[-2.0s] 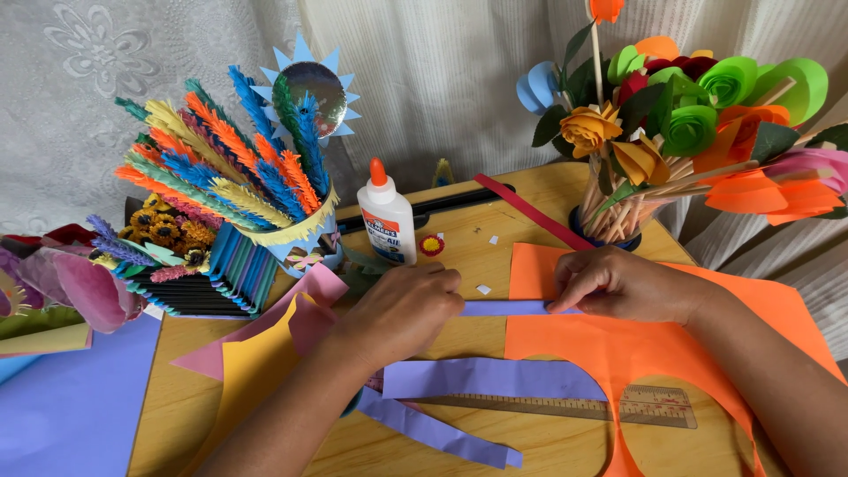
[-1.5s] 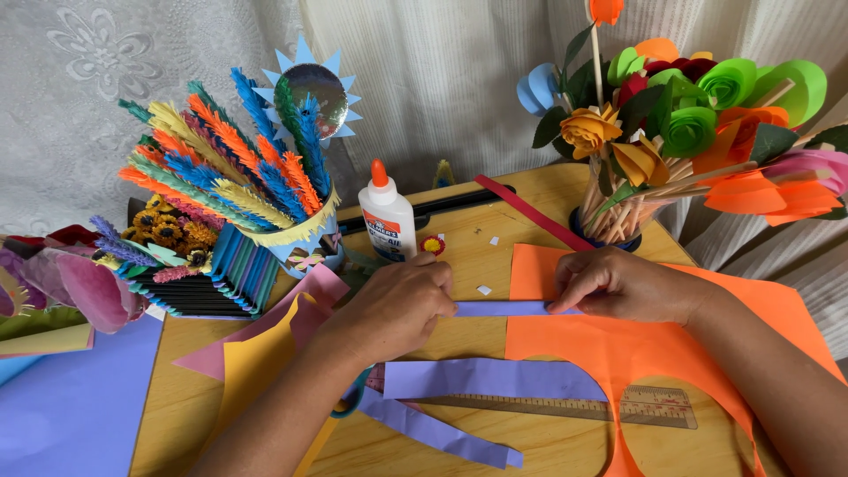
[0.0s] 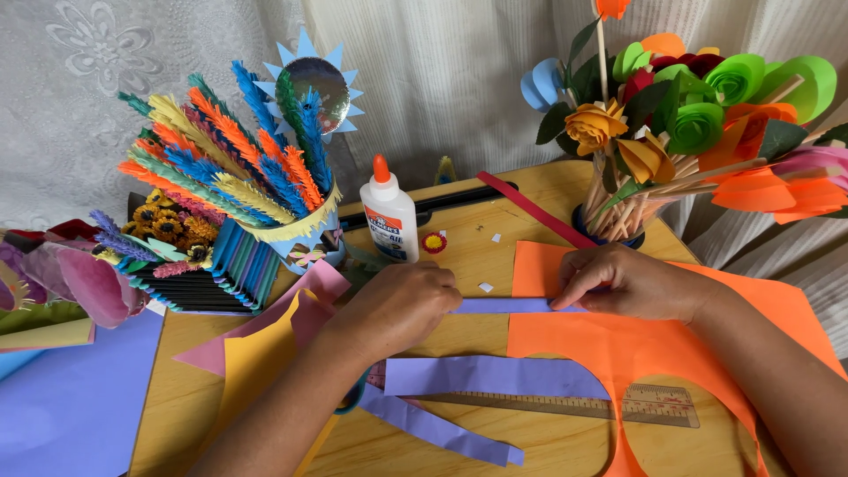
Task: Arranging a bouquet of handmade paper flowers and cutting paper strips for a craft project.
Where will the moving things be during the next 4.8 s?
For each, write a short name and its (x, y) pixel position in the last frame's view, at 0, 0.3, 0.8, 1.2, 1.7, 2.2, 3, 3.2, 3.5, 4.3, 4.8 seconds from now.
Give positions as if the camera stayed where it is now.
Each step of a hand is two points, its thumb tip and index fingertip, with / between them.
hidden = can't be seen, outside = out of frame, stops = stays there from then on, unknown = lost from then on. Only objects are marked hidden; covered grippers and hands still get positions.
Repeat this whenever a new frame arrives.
folded purple paper strip: (493, 306) (493, 307) (513, 306) (516, 307) (515, 307) (502, 310) (516, 326) (511, 349) (501, 355) (517, 354) (495, 332)
left hand: (429, 303)/(432, 319) (430, 304)/(435, 317) (451, 316)/(483, 298) (455, 319)/(482, 305) (459, 317)/(466, 320) (483, 312)/(479, 302) (485, 246)/(459, 209) (499, 259)/(479, 238) (484, 253)/(483, 262) (471, 248)/(475, 253) (481, 266)/(477, 279)
right hand: (570, 304)/(550, 312) (570, 302)/(551, 313) (584, 306)/(571, 315) (586, 305)/(572, 318) (552, 298)/(579, 313) (528, 324)/(529, 303) (513, 290)/(503, 268) (499, 300)/(488, 304) (491, 315)/(488, 330) (492, 317)/(495, 322) (491, 313)/(488, 323)

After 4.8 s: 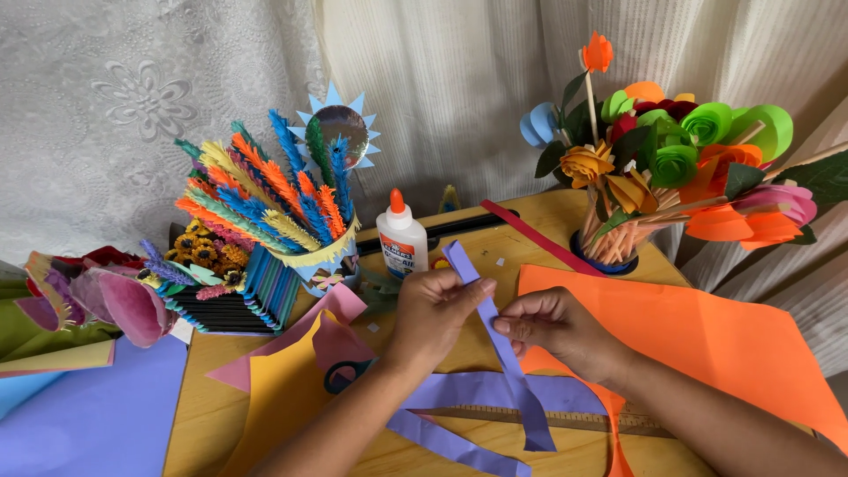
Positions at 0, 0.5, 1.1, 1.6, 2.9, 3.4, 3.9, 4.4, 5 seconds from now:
folded purple paper strip: (502, 344) (500, 337) (496, 319) (490, 307) (476, 282) (460, 271) (460, 269) (504, 334) (582, 323)
left hand: (489, 284)/(485, 296) (496, 283)/(484, 304) (498, 286)/(486, 308) (498, 289)/(489, 315) (499, 299)/(486, 319) (486, 286)/(474, 307) (489, 283)/(477, 308) (523, 369)/(486, 374) (480, 350)/(459, 364)
right hand: (499, 327)/(496, 337) (500, 328)/(496, 339) (500, 326)/(497, 338) (492, 318)/(492, 341) (495, 331)/(492, 342) (496, 346)/(495, 354) (506, 381)/(495, 366) (509, 324)/(500, 315) (668, 308)/(655, 321)

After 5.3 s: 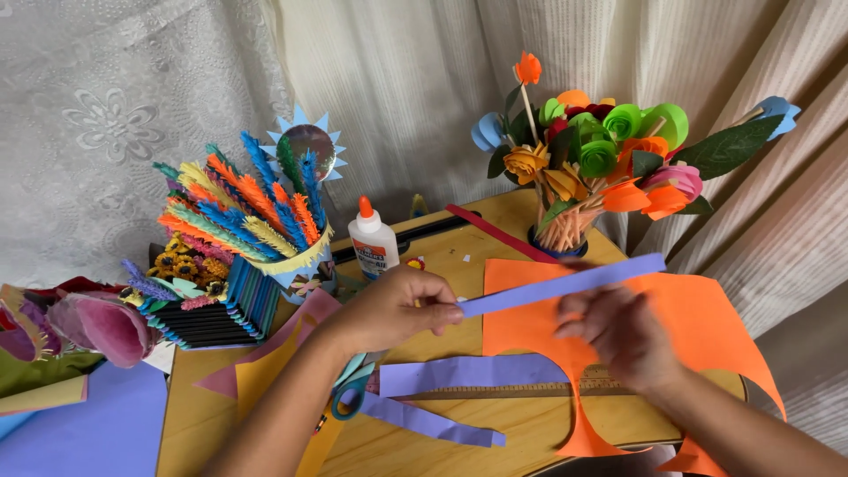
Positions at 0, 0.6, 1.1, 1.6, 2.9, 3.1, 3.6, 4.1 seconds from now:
folded purple paper strip: (559, 286) (548, 275) (559, 290) (574, 289) (610, 265) (609, 267) (610, 273) (609, 256)
teal-handled scissors: (355, 376) (355, 376) (355, 376) (355, 372) (463, 300) (458, 302) (452, 306) (425, 312)
left hand: (463, 313)/(451, 328) (442, 297)/(443, 305) (429, 259)/(435, 257) (330, 391)/(343, 371) (478, 344)/(468, 313) (475, 352)/(466, 311) (464, 356)/(460, 310) (409, 355)/(428, 307)
right hand: (651, 298)/(560, 267) (448, 298)/(448, 284) (455, 288)/(455, 274) (465, 289)/(458, 286) (492, 268)/(503, 262) (490, 273)/(499, 265) (485, 281)/(492, 269) (478, 300)/(473, 232)

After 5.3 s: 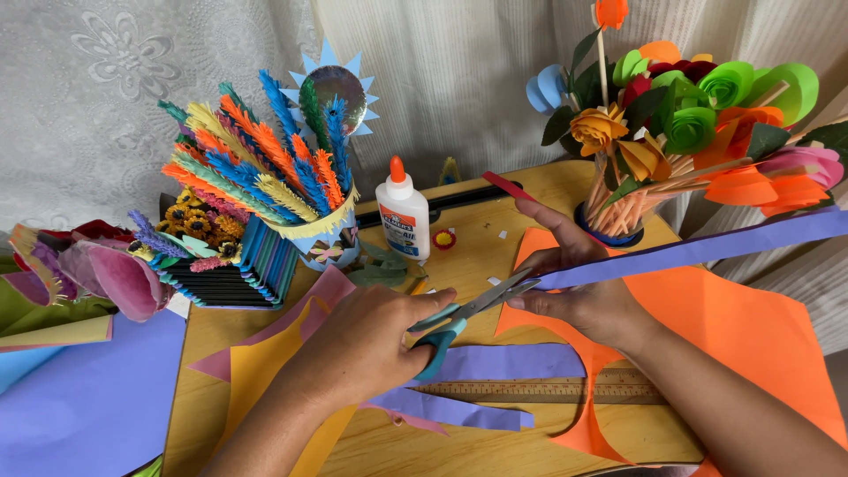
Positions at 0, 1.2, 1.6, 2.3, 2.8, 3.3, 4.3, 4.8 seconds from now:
folded purple paper strip: (689, 252) (671, 273) (668, 274) (667, 278) (667, 276) (665, 275) (673, 273) (672, 272)
teal-handled scissors: (458, 318) (505, 309) stops
left hand: (425, 344)/(457, 298) (508, 354)/(504, 295) (516, 346)/(504, 296) (497, 354)/(509, 309) (505, 350)/(484, 334) (502, 354)/(503, 316) (489, 353)/(498, 323) (498, 352)/(498, 330)
right hand: (513, 303)/(518, 203) (535, 267)/(548, 257) (532, 266)/(547, 258) (530, 267)/(544, 257) (537, 259)/(552, 252) (534, 265)/(548, 257) stops

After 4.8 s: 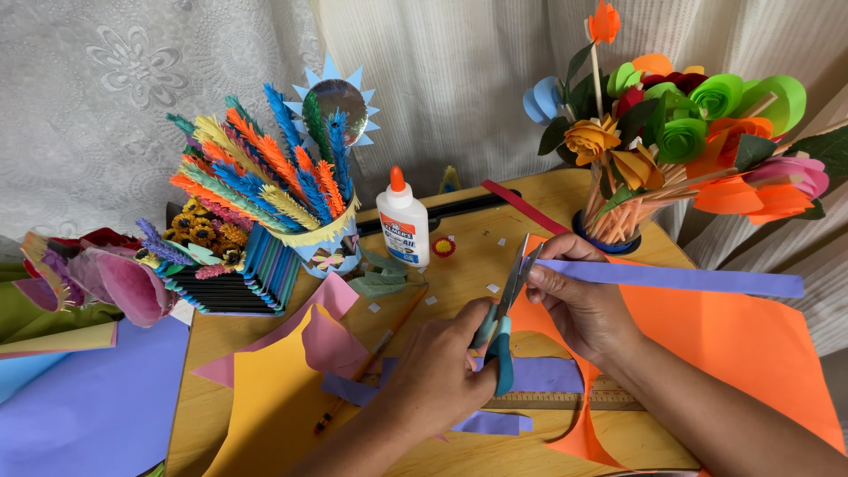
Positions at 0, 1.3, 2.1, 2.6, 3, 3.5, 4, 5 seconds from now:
left hand: (497, 358)/(496, 336) (492, 357)/(492, 338) (497, 363)/(498, 343) (494, 364)/(502, 338) (497, 362)/(505, 331) (496, 361)/(513, 320) (493, 359)/(509, 300) (492, 358)/(504, 294)

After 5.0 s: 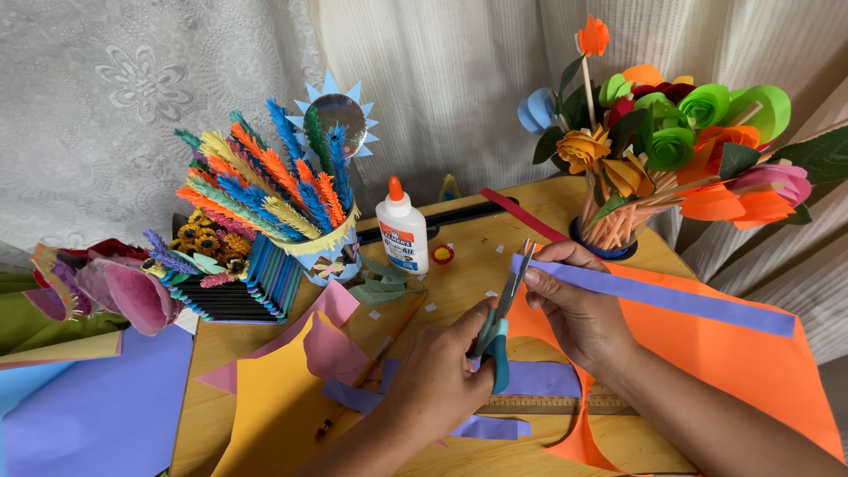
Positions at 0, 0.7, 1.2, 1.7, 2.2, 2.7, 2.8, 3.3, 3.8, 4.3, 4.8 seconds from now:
folded purple paper strip: (655, 295) (646, 294) (644, 293) (647, 295) (645, 296) (646, 297) (643, 298) (641, 297) (644, 296) (633, 288) (632, 290)

